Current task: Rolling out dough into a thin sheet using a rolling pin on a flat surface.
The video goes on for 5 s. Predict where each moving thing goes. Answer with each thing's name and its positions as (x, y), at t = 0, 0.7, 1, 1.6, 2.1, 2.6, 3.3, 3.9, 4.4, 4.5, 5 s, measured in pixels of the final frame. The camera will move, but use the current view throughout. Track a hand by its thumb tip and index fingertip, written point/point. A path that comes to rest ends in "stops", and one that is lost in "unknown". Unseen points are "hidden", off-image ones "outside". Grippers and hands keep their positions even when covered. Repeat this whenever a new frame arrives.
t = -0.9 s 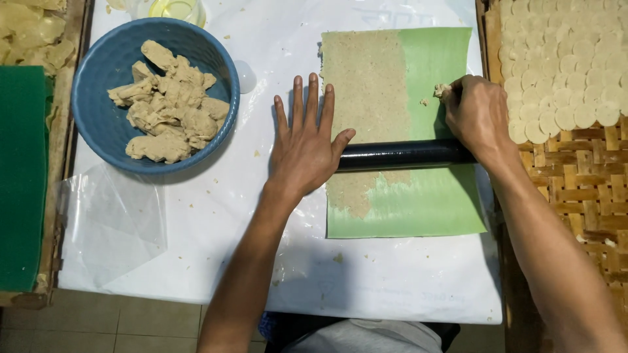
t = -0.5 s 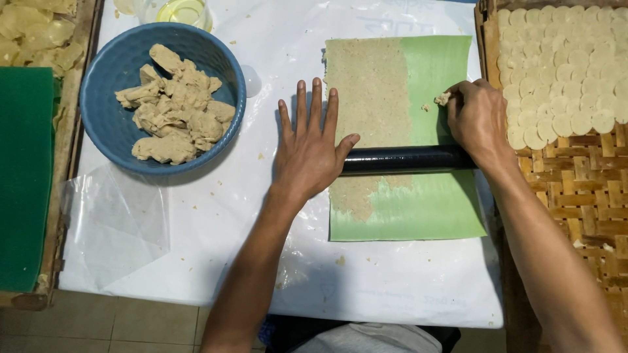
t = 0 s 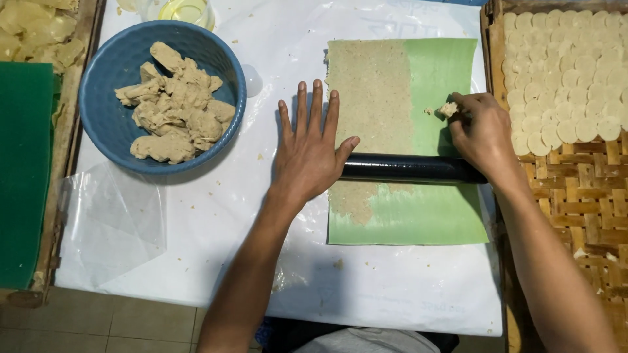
black rolling pin: (389, 168) (387, 169) (385, 172) (389, 175) (388, 178) (382, 195) (371, 200) (369, 178) (372, 202) (373, 202) (372, 227)
small lump of dough: (448, 109) (450, 104) (435, 114) stops
tiny pinch of dough: hidden hidden (473, 101) (335, 218) (336, 218) hidden hidden hidden hidden hidden hidden
left hand: (355, 136)/(330, 93) (355, 139)/(330, 98) (354, 142)/(329, 102) (354, 147)/(331, 107) (356, 156)/(336, 120) (332, 212)/(330, 181) (336, 202)/(317, 162) (329, 149)/(311, 114) (335, 202)/(315, 169) (332, 173)/(312, 134) (327, 211)/(312, 178)
right hand: (461, 127)/(458, 99) (467, 106)/(460, 90) (469, 101)/(473, 94) (344, 229)/(335, 217) (358, 246)/(339, 219) (374, 197)/(376, 175) (363, 198)/(366, 160) (366, 151)/(374, 116) (388, 191)/(388, 156) (385, 161)/(392, 133) (386, 216)/(395, 180)

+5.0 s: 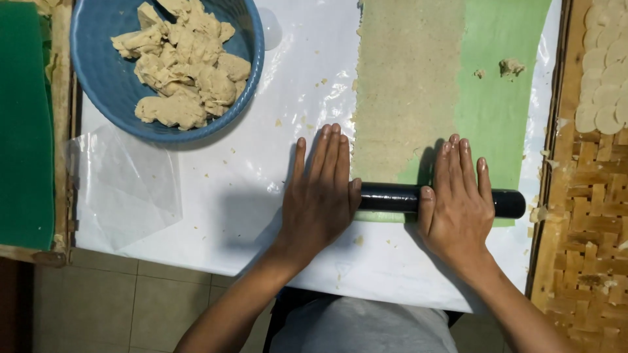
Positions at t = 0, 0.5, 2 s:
black rolling pin: (407, 198) (414, 220) (390, 271)
left hand: (357, 177)/(342, 135) (357, 236)/(348, 200) (346, 274)/(333, 238)
right hand: (425, 185)/(443, 142) (426, 245)/(443, 212) (386, 242)/(383, 231)

